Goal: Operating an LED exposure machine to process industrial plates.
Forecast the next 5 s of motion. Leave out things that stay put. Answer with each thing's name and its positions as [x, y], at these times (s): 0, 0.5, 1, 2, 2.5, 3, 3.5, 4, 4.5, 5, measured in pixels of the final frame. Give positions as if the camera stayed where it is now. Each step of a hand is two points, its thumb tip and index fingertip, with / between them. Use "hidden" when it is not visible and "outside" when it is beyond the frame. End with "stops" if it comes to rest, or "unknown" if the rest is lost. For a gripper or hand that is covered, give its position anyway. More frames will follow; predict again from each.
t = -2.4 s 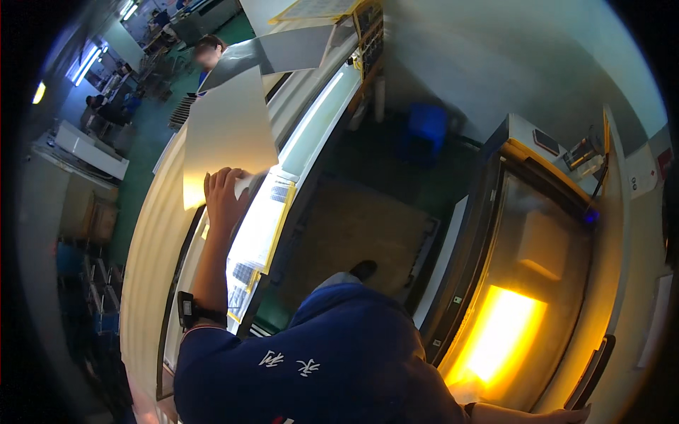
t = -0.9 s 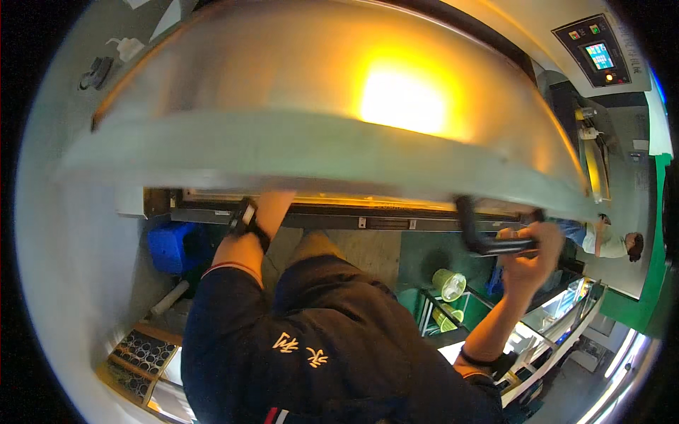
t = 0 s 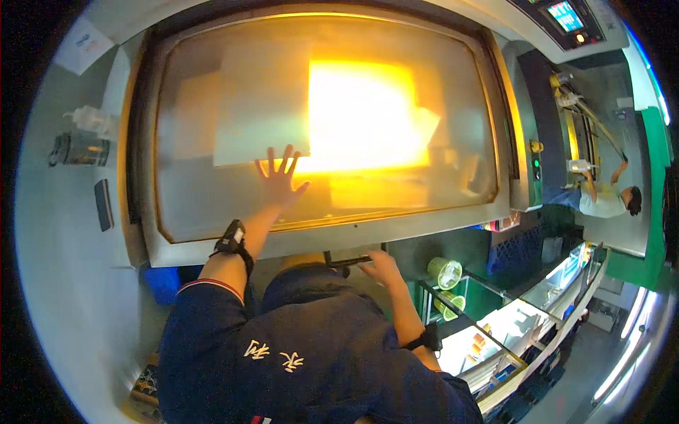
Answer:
yellow squeegee with blue edge: hidden hidden hidden [298, 203] [285, 17] [316, 175] [405, 192] [399, 193] [249, 101] [247, 33]
right hand: [362, 263]/[367, 255] [406, 224]/[410, 214] [397, 223]/[398, 215] [345, 201]/[330, 186] [332, 36]/[316, 23] [337, 212]/[321, 194] [513, 174]/[531, 173] [467, 164]/[471, 151] [311, 127]/[296, 113] [297, 48]/[295, 30]

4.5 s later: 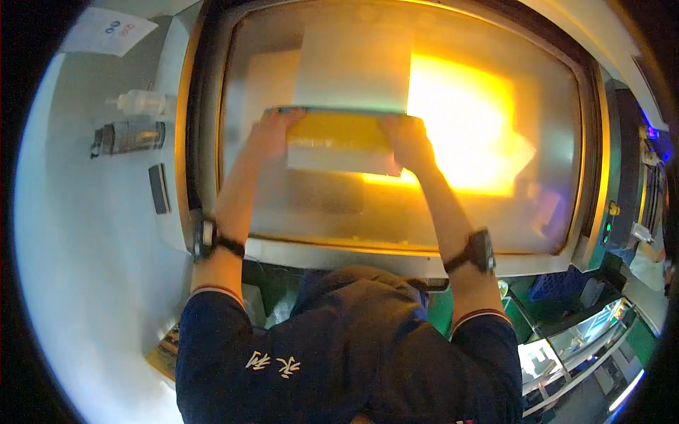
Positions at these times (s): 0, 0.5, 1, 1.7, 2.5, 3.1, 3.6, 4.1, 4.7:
teal coated plate: hidden hidden hidden hidden [526, 119] [526, 119] [526, 119] [500, 269] [329, 410]
yellow squeegee with blue edge: [339, 129] [338, 22] [321, 175] [384, 210] [439, 294] [439, 294] [439, 294] hidden hidden
framed translucent vacuum lid with black handle: hidden hidden hidden hidden [489, 131] [552, 376] [580, 396] stops
left hand: [293, 137]/[308, 113] [322, 21]/[321, 24] [289, 176]/[307, 149] [344, 202]/[353, 184] [360, 223]/[386, 227] [361, 400]/[411, 397] [448, 241]/[454, 198] [422, 246]/[440, 217] [336, 407]/[339, 407]
right hand: [404, 143]/[390, 124] [397, 41]/[395, 18] [396, 189]/[382, 159] [442, 307]/[440, 308] [497, 273]/[495, 270] [510, 200]/[517, 185] [511, 208]/[536, 215] [468, 295]/[463, 287] [319, 382]/[323, 373]

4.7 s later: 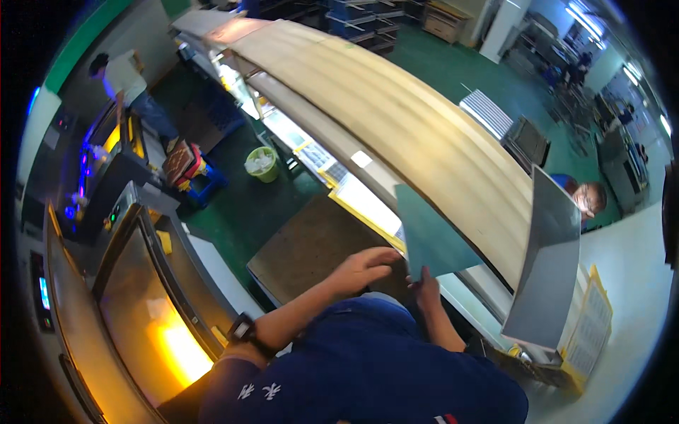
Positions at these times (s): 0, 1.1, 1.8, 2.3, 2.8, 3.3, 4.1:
dark plate with pale border: [548, 260] [277, 201] outside outside outside outside outside
framed translucent vacuum lid with black handle: [74, 329] [74, 329] [74, 329] outside [175, 396] [199, 361] [209, 360]
left hand: [384, 272]/[393, 256] [270, 285]/[271, 273] outside outside [271, 413]/[269, 420] [244, 410]/[235, 416] [222, 354]/[228, 386]
right hand: [426, 264]/[414, 268] [382, 248]/[369, 257] [170, 350]/[176, 349] unknown

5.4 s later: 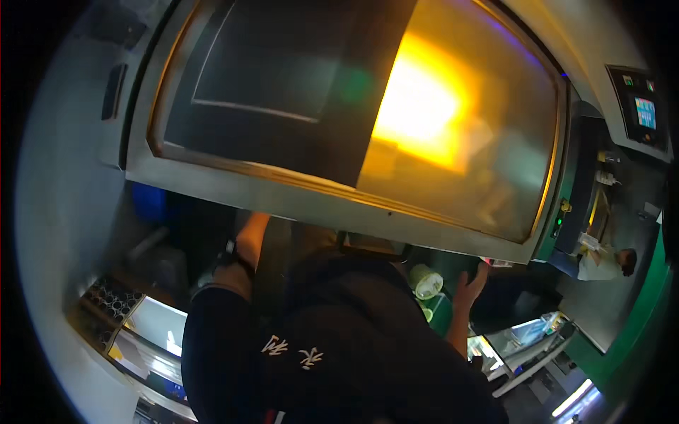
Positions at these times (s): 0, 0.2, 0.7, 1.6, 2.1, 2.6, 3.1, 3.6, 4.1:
yellow squeegee with blue edge: hidden hidden hidden [284, 237] [304, 22] outside [306, 46] outside [281, 161]
left hand: [277, 184]/[273, 174] [287, 179]/[283, 169] [301, 175]/[299, 165] [205, 233]/[221, 218] [237, 22]/[263, 6] outside [236, 43]/[268, 22] outside [205, 164]/[233, 138]
right hand: [463, 268]/[479, 260] [418, 312]/[436, 299] [376, 320]/[395, 306] [357, 251]/[349, 236] [370, 47]/[357, 21] [366, 14]/outside [375, 75]/[364, 47] outside [334, 185]/[328, 160]

